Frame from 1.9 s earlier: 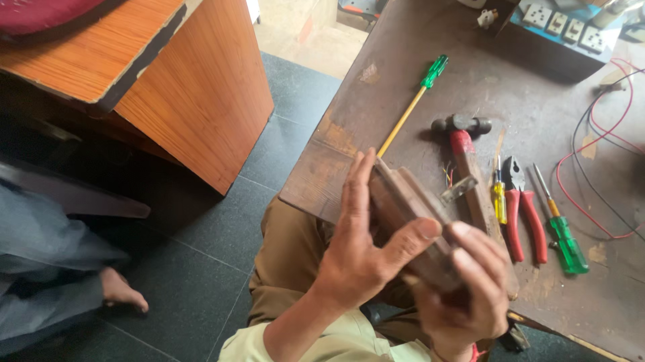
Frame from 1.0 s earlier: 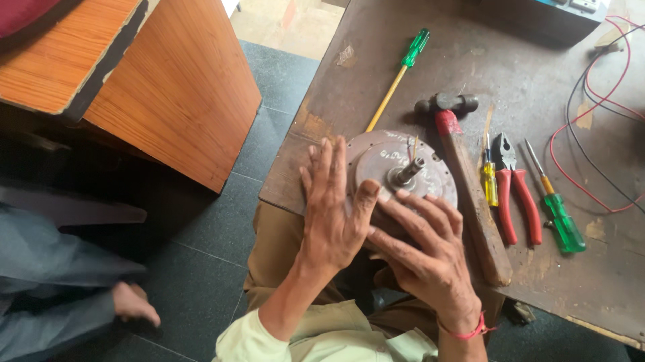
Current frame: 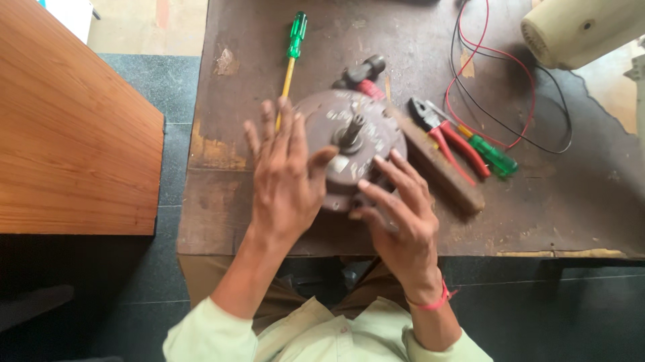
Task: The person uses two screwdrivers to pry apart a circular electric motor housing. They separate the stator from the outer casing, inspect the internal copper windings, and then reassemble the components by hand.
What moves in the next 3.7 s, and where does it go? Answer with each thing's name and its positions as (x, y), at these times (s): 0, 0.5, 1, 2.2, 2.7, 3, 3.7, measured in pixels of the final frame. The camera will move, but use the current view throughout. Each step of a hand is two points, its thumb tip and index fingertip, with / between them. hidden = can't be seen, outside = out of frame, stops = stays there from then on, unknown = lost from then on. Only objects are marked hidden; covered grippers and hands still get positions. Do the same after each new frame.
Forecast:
long yellow screwdriver with green handle: (289, 72) (289, 72) (197, 97) (148, 119) (153, 123) (155, 125) (146, 122)
short screwdriver with green handle: (474, 140) (474, 141) (482, 139) (479, 179) (491, 176) (484, 169) (471, 167)
left hand: (333, 152)/(295, 113) (287, 76)/(272, 76) (176, 27)/(173, 29) (76, 97)/(89, 93) (77, 103)/(94, 96) (71, 110)/(93, 101) (69, 114)/(109, 100)
right hand: (358, 207)/(361, 180) (504, 160)/(502, 147) (493, 165)/(497, 136) (494, 200)/(502, 180) (510, 187)/(516, 176) (505, 181)/(508, 175) (497, 167)/(516, 153)

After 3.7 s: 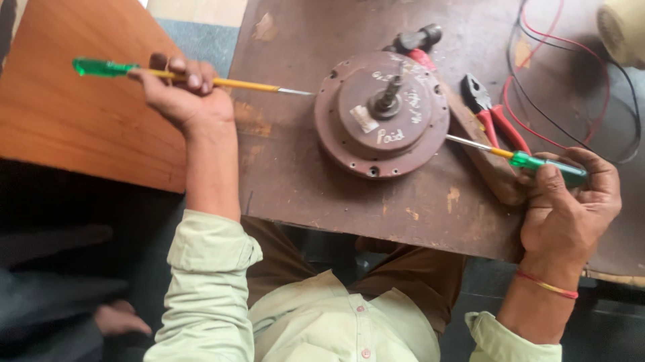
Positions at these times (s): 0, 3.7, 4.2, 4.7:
round brown motor housing: (381, 116) (465, 59) (380, 76) (408, 65)
long yellow screwdriver with green handle: (192, 78) hidden (189, 135) hidden
short screwdriver with green handle: (516, 158) (569, 90) (520, 113) (503, 143)
right hand: (547, 160)/(571, 147) (615, 70)/(608, 70) (562, 112)/(578, 107) (544, 148)/(553, 146)

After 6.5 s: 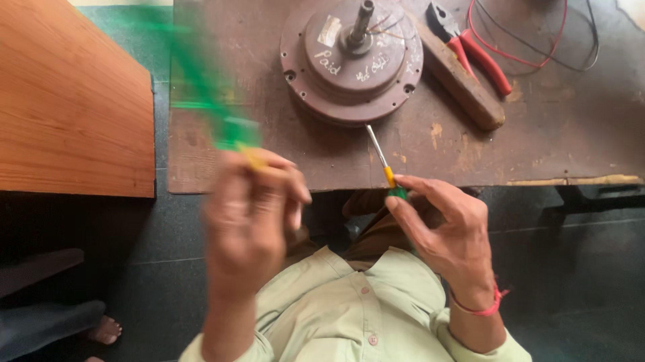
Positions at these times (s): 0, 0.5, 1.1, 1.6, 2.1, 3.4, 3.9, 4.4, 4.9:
round brown motor housing: (351, 58) (356, 62) (356, 62) (356, 62) (356, 62) (327, 63) (323, 59) (273, 61) (301, 61)
long yellow screwdriver with green handle: (247, 153) (373, 184) (348, 187) (501, 155) (579, 124) (520, 210) (470, 208) (471, 191) (457, 189)
short screwdriver with green handle: (393, 184) (372, 196) (341, 233) (413, 184) (413, 184) (199, 53) (197, 41) (168, 3) (161, 4)
left hand: (278, 171)/(289, 168) (377, 197)/(387, 181) (356, 197)/(359, 194) (365, 195)/(355, 130) (403, 231)/(440, 207) (175, 23)/(163, 14) (142, 20)/(173, 14) outside outside
right hand: (393, 198)/(402, 175) (392, 200)/(383, 182) (358, 172)/(372, 132) (576, 153)/(582, 151) (637, 198)/(626, 182) (603, 257)/(580, 250) (497, 272)/(496, 246) (498, 251)/(507, 209) (488, 249)/(498, 213)

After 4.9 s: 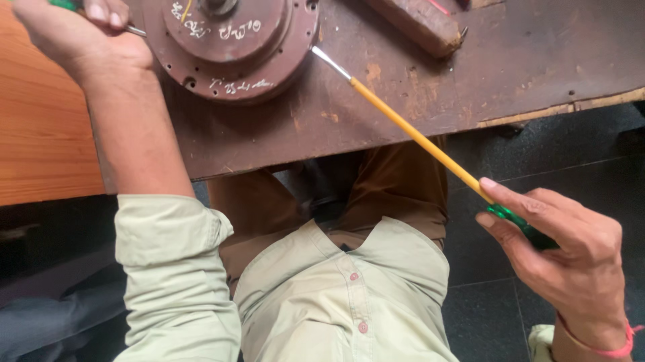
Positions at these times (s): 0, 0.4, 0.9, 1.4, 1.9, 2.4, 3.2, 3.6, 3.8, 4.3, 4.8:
round brown motor housing: (232, 35) (240, 44) (240, 43) (232, 20) (235, 20) (236, 21) (243, 23) (255, 16) (254, 14) (256, 13) (257, 19)
long yellow screwdriver with green handle: (435, 151) (431, 146) (425, 140) (412, 145) (434, 131) (474, 104) (430, 172) (515, 117) (549, 59) outside (355, 1)
short screwdriver with green handle: (91, 14) (94, 61) (121, 88) (120, 87) (96, 83) (81, 69) (131, 7) outside outside (135, 1) (129, 9)
left hand: outside (55, 41)/(71, 34) (90, 77)/(56, 73) (91, 78)/(55, 80) (58, 78)/(8, 85) outside/(37, 43) unknown
right hand: (481, 221)/(488, 176) (473, 217)/(482, 176) (469, 214)/(473, 167) (444, 222)/(450, 169) (471, 203)/(473, 149) (544, 156)/(563, 117) (495, 229)/(500, 205) (600, 155)/(596, 127) outside outside outside

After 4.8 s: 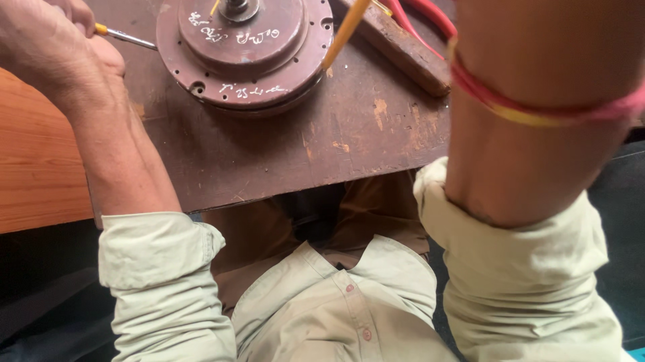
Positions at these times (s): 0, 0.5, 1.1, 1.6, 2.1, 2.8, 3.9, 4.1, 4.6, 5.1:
round brown motor housing: (245, 42) (258, 40) (261, 10) (268, 7) (269, 10) (262, 32) (255, 38) (254, 31) stops
long yellow screwdriver with green handle: (348, 28) (451, 12) (544, 95) (531, 93) (532, 96) (534, 73) (491, 88) (487, 100) (503, 96) (498, 88)
short screwdriver with green handle: (99, 29) (100, 34) (71, 16) (72, 22) (72, 23) outside outside outside outside (94, 8)
left hand: (17, 0)/(46, 18) outside/(51, 16) outside outside outside outside outside outside outside outside
right hand: outside outside outside outside outside outside (637, 90)/(582, 104) (635, 99)/(580, 106) outside/(583, 98) (638, 90)/(578, 81)

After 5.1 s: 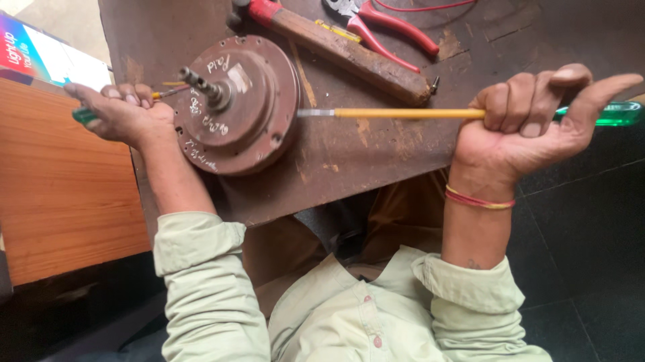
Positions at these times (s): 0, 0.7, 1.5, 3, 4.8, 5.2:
round brown motor housing: (237, 106) (242, 102) (232, 104) (237, 108) (253, 119) (253, 119)
long yellow screwdriver with green handle: (472, 114) (477, 59) (485, 38) (496, 12) hidden (375, 22)
short screwdriver with green handle: (136, 102) (130, 127) (127, 134) (117, 134) (7, 129) (162, 99)
left hand: (63, 87)/(97, 97) (67, 109)/(100, 122) (56, 119)/(95, 128) (32, 142)/(93, 121) (15, 121)/(46, 107) (183, 114)/(180, 90)
right hand: (621, 101)/(553, 99) (631, 6)/(570, 25) outside/(582, 1) outside unknown

